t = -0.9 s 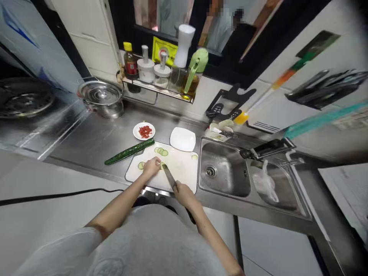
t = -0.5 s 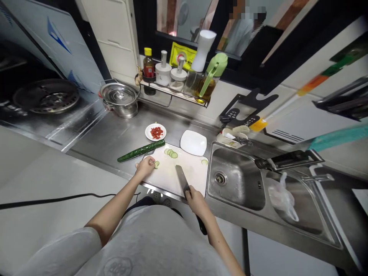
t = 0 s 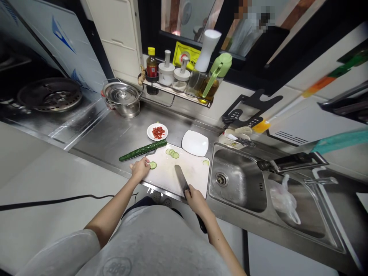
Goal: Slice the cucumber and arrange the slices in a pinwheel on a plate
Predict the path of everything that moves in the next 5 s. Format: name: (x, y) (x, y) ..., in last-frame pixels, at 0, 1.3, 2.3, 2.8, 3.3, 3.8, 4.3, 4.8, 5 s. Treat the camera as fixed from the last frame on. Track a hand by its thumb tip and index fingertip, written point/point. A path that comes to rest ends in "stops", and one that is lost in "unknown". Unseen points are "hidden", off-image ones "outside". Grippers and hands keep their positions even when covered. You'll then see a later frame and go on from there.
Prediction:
kitchen knife with black handle: (184, 184) (192, 186) (178, 186) (174, 186) (173, 185) (173, 186) (174, 189) (177, 189) (180, 188)
thin cucumber slice: (176, 156) (177, 157) (166, 169) (165, 170) (165, 170) (165, 170) (167, 170) (165, 169) (158, 167)
left hand: (147, 166)/(149, 163) (176, 154)/(177, 155) (162, 169)/(164, 167) (162, 167)/(163, 168) (162, 167)/(164, 167) (162, 167)/(163, 167) (163, 168)/(165, 167) (163, 167)/(163, 166) (157, 166)/(156, 164)
right hand: (187, 191)/(186, 192) (195, 193)/(193, 194) (183, 193)/(181, 193) (177, 191)/(176, 190) (177, 192)/(175, 189) (178, 194)/(176, 191) (179, 199)/(177, 197) (182, 198)/(180, 196) (184, 198)/(183, 196)

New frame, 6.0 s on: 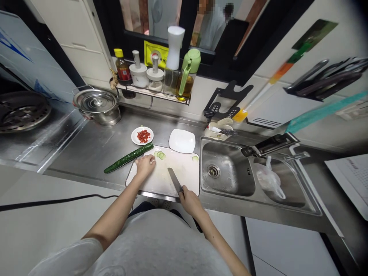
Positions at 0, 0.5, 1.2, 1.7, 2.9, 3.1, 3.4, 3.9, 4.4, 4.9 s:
kitchen knife with black handle: (177, 185) (181, 186) (174, 185) (167, 183) (167, 183) (167, 184) (170, 188) (174, 186) (175, 185) (179, 183)
thin cucumber slice: (162, 156) (164, 156) (159, 170) (158, 170) (157, 171) (158, 170) (158, 171) (150, 171) (141, 171) (141, 171)
left hand: (154, 161)/(154, 159) (161, 156)/(162, 154) (155, 169)/(157, 167) stops
right hand: (182, 192)/(181, 192) (186, 195)/(185, 195) (179, 192)/(179, 194) (171, 190)/(170, 189) (173, 192)/(170, 188) (174, 193)/(171, 190) (176, 197)/(173, 195) (179, 194)/(179, 194) (180, 191)/(180, 192) (184, 191)/(184, 192)

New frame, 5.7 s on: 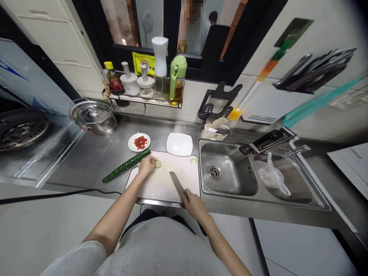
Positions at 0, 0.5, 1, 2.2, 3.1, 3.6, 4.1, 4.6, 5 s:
kitchen knife with black handle: (179, 189) (168, 190) (166, 190) (166, 192) (169, 194) (168, 194) (168, 190) stops
thin cucumber slice: (158, 164) (156, 177) (155, 177) (155, 177) (158, 180) (157, 180) (148, 179) (138, 178) (137, 178)
left hand: (154, 163)/(156, 161) (152, 174)/(156, 173) (151, 174)/(154, 174) (151, 174)/(154, 174) (153, 178)/(156, 177) (153, 178)/(156, 177) unknown
right hand: (185, 196)/(184, 197) (174, 196)/(174, 197) (171, 195)/(170, 195) (173, 201)/(170, 197) (174, 201)/(173, 200) (173, 199)/(172, 198) (174, 198)/(174, 198) (174, 197)/(175, 198) (176, 196)/(176, 197)

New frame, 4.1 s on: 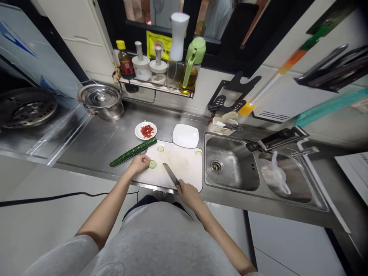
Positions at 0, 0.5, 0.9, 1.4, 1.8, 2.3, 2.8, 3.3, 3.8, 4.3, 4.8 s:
kitchen knife with black handle: (174, 179) (173, 178) (175, 177) (181, 178) (183, 179) (182, 178) (176, 178) (174, 177) (173, 177) (172, 177) (174, 180)
thin cucumber slice: (154, 166) (145, 165) stops
thin cucumber slice: (160, 149) (160, 149) (160, 149) (160, 149) (161, 149) (164, 162) stops
right hand: (179, 186)/(179, 187) (179, 185)/(179, 186) (181, 184)/(181, 185) (185, 185)/(185, 186) (187, 187)/(187, 187) (187, 186)/(186, 187) (180, 183)/(179, 184) (177, 181)/(177, 182) (177, 183)/(175, 182) (177, 186)/(175, 182) (179, 189)/(177, 186)

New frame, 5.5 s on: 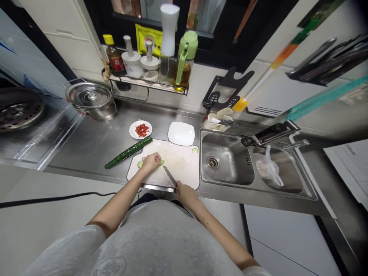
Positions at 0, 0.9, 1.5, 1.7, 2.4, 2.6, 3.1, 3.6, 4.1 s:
kitchen knife with black handle: (173, 179) (173, 179) (193, 172) (195, 172) stops
white square plate: (182, 133) (182, 133) (182, 133) (182, 133) (182, 133) (182, 133) (184, 134) (183, 135) (175, 156)
thin cucumber slice: (162, 163) (142, 164) stops
left hand: (161, 161)/(160, 160) (139, 163)/(139, 161) (140, 158)/(139, 158) (144, 157)/(144, 156) (168, 163)/(167, 164) (166, 165)/(165, 165) (161, 165)/(159, 165) (165, 155)/(162, 153) (161, 160)/(158, 156)
right hand: (178, 188)/(177, 187) (179, 185)/(179, 185) (194, 174)/(192, 176) (198, 173)/(196, 174) (201, 168)/(203, 169) (203, 146)/(204, 145) (194, 138)/(194, 139) (191, 137)/(194, 138) (188, 156)/(190, 159)

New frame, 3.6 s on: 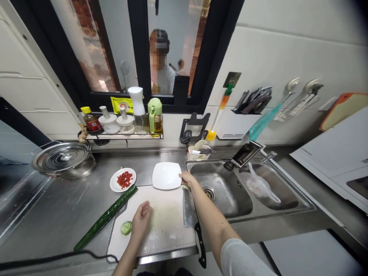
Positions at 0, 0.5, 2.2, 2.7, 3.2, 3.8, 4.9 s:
white square plate: (167, 176) (162, 204) (158, 221) stops
thin cucumber slice: (127, 228) (127, 228) (127, 228) (127, 228) (126, 227) (149, 215) (156, 218)
left hand: (151, 206)/(148, 202) (148, 215)/(144, 208) (140, 238)/(138, 229) (123, 228)/(118, 225) (126, 224)/(123, 224) (148, 214)/(148, 207) (151, 217)/(154, 213)
right hand: (176, 174)/(179, 175) (177, 198)/(181, 202) unknown

